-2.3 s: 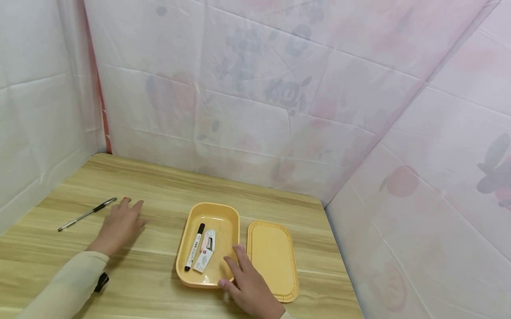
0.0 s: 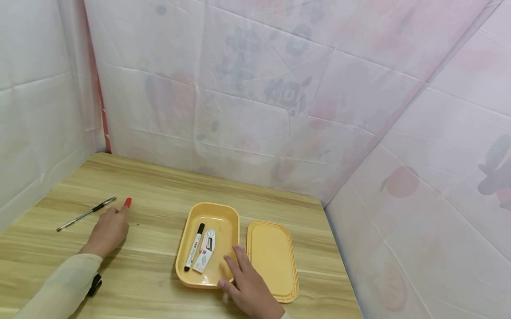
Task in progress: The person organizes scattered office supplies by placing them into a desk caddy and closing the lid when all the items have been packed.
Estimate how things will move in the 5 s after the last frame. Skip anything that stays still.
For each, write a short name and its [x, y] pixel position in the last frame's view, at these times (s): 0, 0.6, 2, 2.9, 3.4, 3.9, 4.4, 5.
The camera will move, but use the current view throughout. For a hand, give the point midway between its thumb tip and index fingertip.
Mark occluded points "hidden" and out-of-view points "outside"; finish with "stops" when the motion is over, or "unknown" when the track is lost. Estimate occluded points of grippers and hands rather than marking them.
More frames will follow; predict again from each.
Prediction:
red-capped white marker: [122, 217] [129, 214] [171, 212] [193, 220] [203, 227] [204, 231] [205, 234] [202, 237]
left hand: [125, 217] [135, 215] [175, 212] [197, 219] [208, 228] [210, 230] [208, 231] [215, 236]

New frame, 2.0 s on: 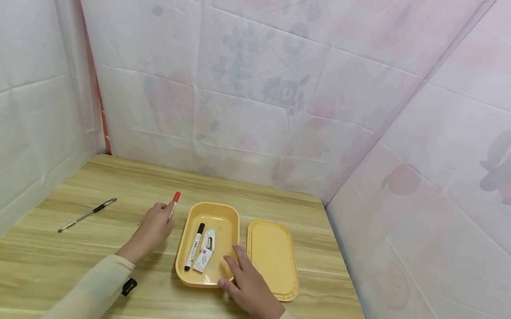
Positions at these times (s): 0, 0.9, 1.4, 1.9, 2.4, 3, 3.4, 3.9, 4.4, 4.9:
red-capped white marker: [171, 212] [192, 219] [202, 227] [204, 230] [205, 234] [202, 236] stops
left hand: [175, 211] [197, 219] [208, 227] [210, 230] [208, 231] [215, 236] [220, 238] [223, 240] [220, 236] [211, 235]

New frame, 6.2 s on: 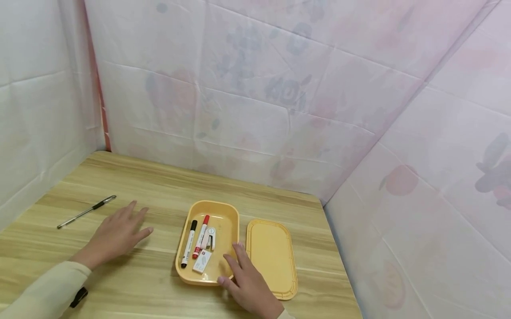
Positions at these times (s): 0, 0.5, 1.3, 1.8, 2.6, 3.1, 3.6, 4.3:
clear pen with black grip: [86, 212] [86, 212] [89, 210] [90, 213] [96, 216] [112, 213] [136, 214] [161, 214]
left hand: [151, 220] [113, 209] [95, 212] [91, 213] [96, 218] [116, 215] [141, 214] [169, 213]

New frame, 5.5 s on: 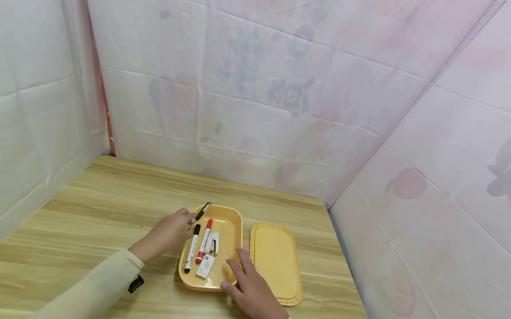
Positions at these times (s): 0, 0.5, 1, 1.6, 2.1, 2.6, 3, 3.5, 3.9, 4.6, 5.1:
clear pen with black grip: [190, 225] [201, 231] [209, 241] [212, 248] stops
left hand: [198, 225] [209, 231] [214, 243] [217, 255] [219, 256] [222, 247] [222, 240] [212, 227] [201, 225] [225, 245] [248, 249]

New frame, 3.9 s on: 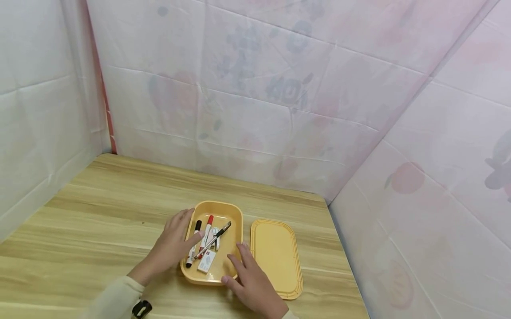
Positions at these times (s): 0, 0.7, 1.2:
left hand: [202, 221] [226, 240] [249, 244]
right hand: [229, 269] [238, 263] [263, 257]

